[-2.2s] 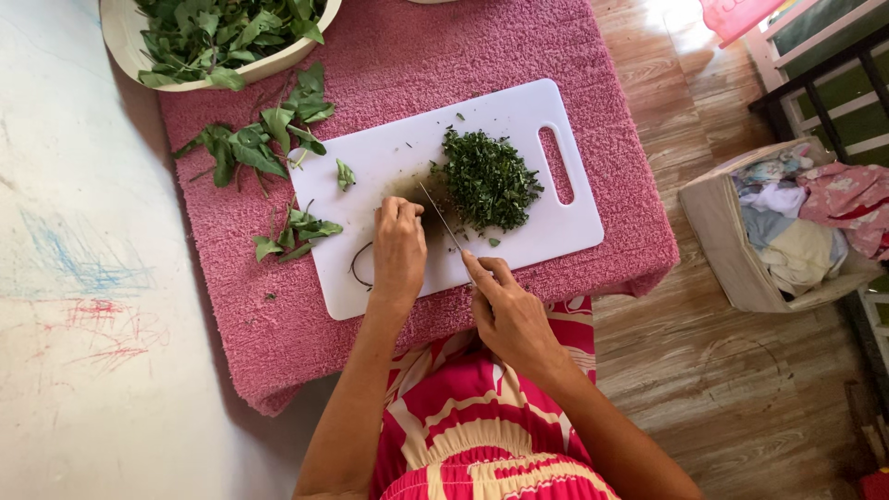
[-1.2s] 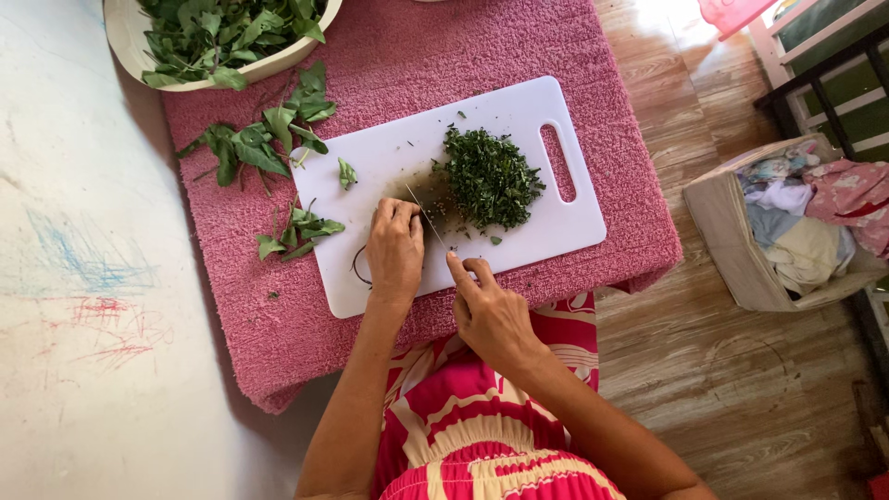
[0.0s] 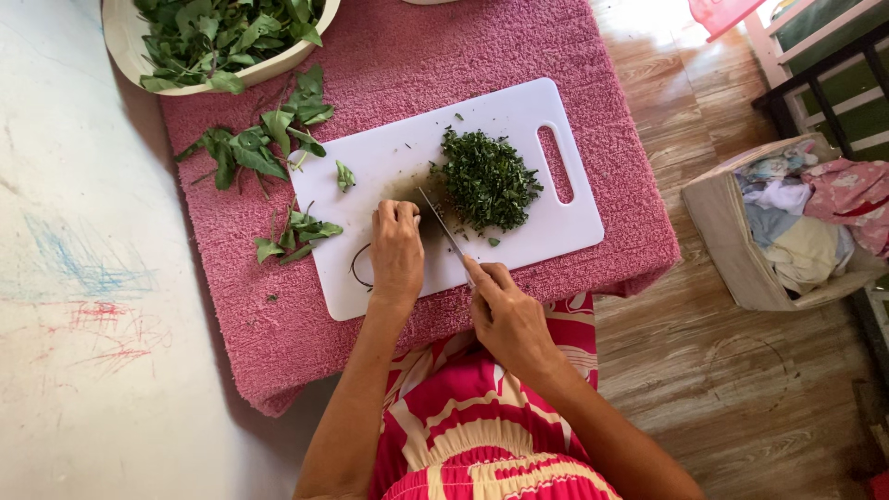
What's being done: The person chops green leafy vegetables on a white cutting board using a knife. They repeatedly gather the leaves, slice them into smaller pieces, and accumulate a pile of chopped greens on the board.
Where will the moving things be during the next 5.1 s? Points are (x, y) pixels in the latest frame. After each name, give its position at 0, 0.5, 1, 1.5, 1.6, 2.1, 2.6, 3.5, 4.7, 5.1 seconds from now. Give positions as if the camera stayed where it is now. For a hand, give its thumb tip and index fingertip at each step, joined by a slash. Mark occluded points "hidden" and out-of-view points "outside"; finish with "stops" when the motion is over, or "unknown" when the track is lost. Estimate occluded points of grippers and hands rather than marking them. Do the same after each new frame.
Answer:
right hand: (477, 295)/(468, 257) (482, 305)/(474, 264) (465, 300)/(461, 264) (476, 301)/(468, 262) (476, 308)/(468, 268) (462, 297)/(458, 259) (473, 302)/(466, 266) (472, 294)/(465, 257) (471, 305)/(464, 270) (458, 293)/(451, 256)

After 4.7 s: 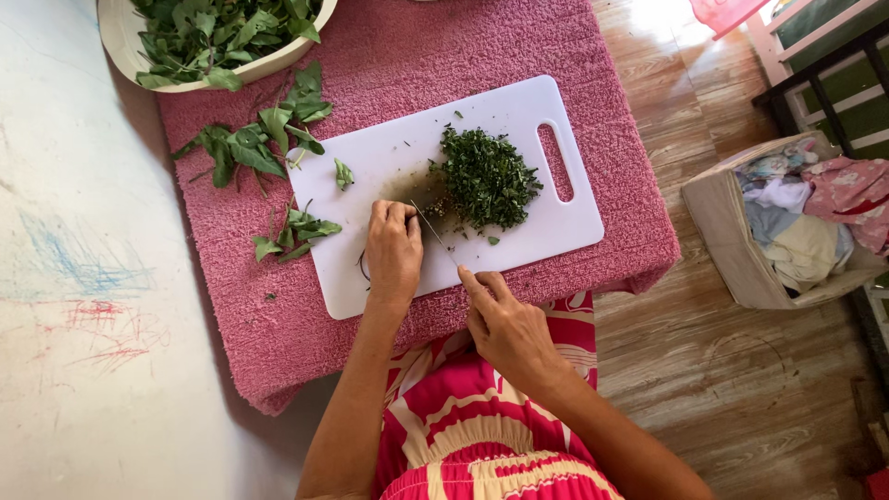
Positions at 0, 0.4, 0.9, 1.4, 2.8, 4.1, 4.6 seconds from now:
small kitchen knife: (453, 260) (441, 245) (450, 258) (441, 252) (458, 243) (451, 235) (458, 257)
right hand: (472, 305)/(465, 270) (458, 293)/(452, 256) (471, 301)/(464, 267) (455, 301)/(451, 263) (479, 286)/(472, 250) (469, 277)/(461, 242) (475, 305)/(469, 269)

